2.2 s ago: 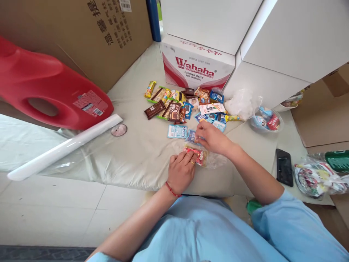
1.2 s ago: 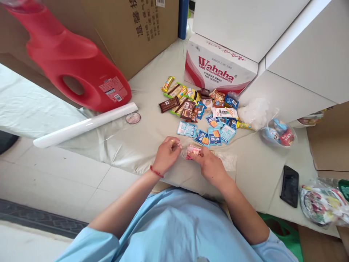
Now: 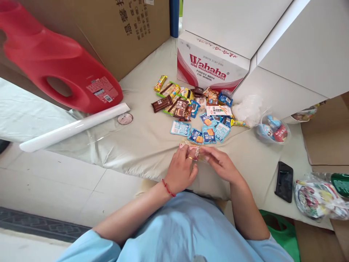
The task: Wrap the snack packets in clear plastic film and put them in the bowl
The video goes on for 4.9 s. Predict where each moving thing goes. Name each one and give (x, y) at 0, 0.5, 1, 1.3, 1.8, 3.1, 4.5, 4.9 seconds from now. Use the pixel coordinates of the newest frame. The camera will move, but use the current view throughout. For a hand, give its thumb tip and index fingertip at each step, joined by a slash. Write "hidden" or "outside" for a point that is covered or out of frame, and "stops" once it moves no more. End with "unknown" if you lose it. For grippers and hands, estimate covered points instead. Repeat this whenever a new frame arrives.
red and yellow snack packets: (193, 153) (190, 150) (184, 151) (186, 150) (278, 131) (272, 124) (279, 125) (279, 125)
clear plastic film sheet: (202, 154) (203, 155) (187, 150) (188, 150) (278, 131) (272, 124) (279, 125) (279, 125)
clear plastic film sheet: hidden hidden hidden hidden hidden hidden (252, 119) (252, 152)
left hand: (195, 164)/(198, 150) (193, 165)/(198, 151) (188, 182)/(194, 177) (178, 176)/(187, 174) (177, 166)/(180, 165) (177, 166)/(180, 165) (175, 167)/(179, 166) (174, 164)/(178, 163)
right hand: (208, 157)/(200, 149) (210, 153)/(212, 156) (183, 148)/(186, 146) (181, 153)/(184, 142) (297, 129)/(290, 124) (275, 106)/(272, 106) (252, 131)/(247, 129) (259, 161)/(252, 154)

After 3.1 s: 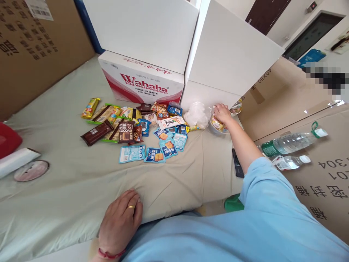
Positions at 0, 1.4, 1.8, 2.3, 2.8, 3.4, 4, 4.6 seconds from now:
clear plastic film sheet: hidden (203, 122) (205, 153) (174, 177) (165, 176) (160, 177) (156, 183) (157, 194)
left hand: (138, 199)/(142, 196) (135, 203)/(140, 198) (129, 202)/(134, 197) (152, 173)/(164, 179) (142, 176)/(139, 181) (132, 201)/(134, 182) (118, 176)/(123, 182) (129, 187)/(114, 171)
right hand: (215, 107)/(214, 107) (205, 132)/(202, 131) (212, 159)/(204, 155) (180, 186)/(166, 193) (174, 194)/(165, 185) (180, 169)/(184, 155) (182, 167)/(181, 172) (185, 170)/(186, 158)

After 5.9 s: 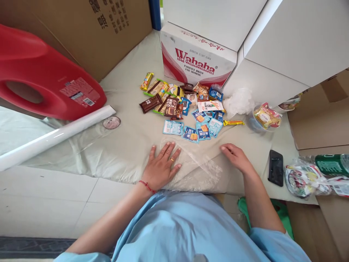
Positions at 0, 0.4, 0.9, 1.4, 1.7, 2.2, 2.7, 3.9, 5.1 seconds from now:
clear plastic film sheet: (197, 167) (199, 163) (184, 166) (184, 166) (184, 166) (184, 166) (184, 166) (184, 166) (189, 161)
brown cocoa snack packet: (171, 107) (171, 107) (171, 107) (171, 106) (179, 105) (185, 115) (192, 129) (189, 152) (193, 154)
dark brown snack packet: (151, 103) (151, 103) (151, 103) (151, 103) (151, 103) (144, 105) (193, 128) hidden hidden
left hand: (179, 165)/(182, 150) (179, 164)/(182, 150) (169, 152)/(171, 140) (169, 152)/(172, 140) (170, 153)/(172, 140) (169, 153)/(172, 140) (169, 152)/(171, 140) (169, 152)/(171, 139) (158, 153)/(160, 154)
right hand: (219, 151)/(217, 153) (212, 135)/(211, 136) (200, 154)/(194, 147) (168, 104)/(179, 101) (182, 112)/(184, 101) (151, 108)/(142, 99) (188, 137)/(186, 121) (191, 160)/(191, 148) (215, 165)/(212, 167)

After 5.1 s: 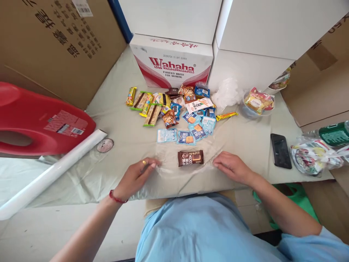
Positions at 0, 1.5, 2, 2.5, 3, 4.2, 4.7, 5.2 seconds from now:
clear plastic film sheet: (188, 166) (188, 153) (189, 153) (200, 153) (199, 153) (260, 113) (261, 95) (278, 80)
brown cocoa snack packet: (191, 158) (184, 154) (189, 153) (191, 153) (189, 153) (261, 112) (261, 94) (279, 80)
left hand: (156, 165)/(159, 165) (183, 164)/(190, 162) (162, 146)/(156, 144) (193, 160)/(196, 152) (191, 168)/(195, 154) (165, 169)/(167, 167) stops
right hand: (215, 164)/(212, 166) (189, 162)/(183, 161) (186, 164)/(181, 163) (194, 170)/(188, 172) (205, 150)/(207, 152) (276, 103)/(268, 99) (254, 86)/(253, 87) (280, 71)/(275, 77)

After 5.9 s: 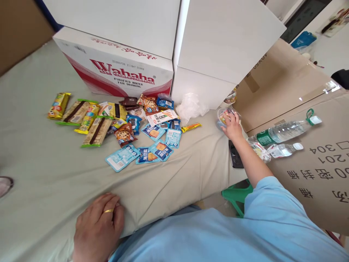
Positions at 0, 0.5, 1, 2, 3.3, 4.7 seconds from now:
red and yellow snack packets: (227, 116) (229, 104) (229, 100) (230, 106) stops
clear plastic bowl: (226, 120) (228, 108) (228, 104) (228, 109) stops
clear plastic film sheet: hidden hidden hidden (139, 187) (124, 194) (156, 194)
right hand: (222, 126)/(223, 115) (225, 112)/(226, 101) (226, 107)/(230, 94) (160, 153)/(168, 154) (183, 163)/(184, 163) (189, 156)/(183, 153)

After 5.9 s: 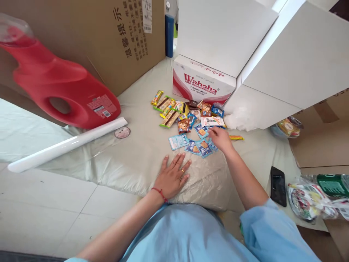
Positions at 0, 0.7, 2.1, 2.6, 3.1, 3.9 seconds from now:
clear plastic film sheet: (202, 175) (198, 185) stops
dark blue snack packet: (191, 120) (191, 121) (198, 172) (198, 172) (199, 165) (194, 168)
brown and orange snack packet: (184, 127) (184, 127) (199, 162) (206, 162) (205, 165) (200, 169)
right hand: (210, 131)/(208, 134) (190, 118)/(195, 121) (196, 179)/(197, 170) (201, 170)/(202, 158) (203, 172)/(201, 161) (199, 176)/(198, 160)

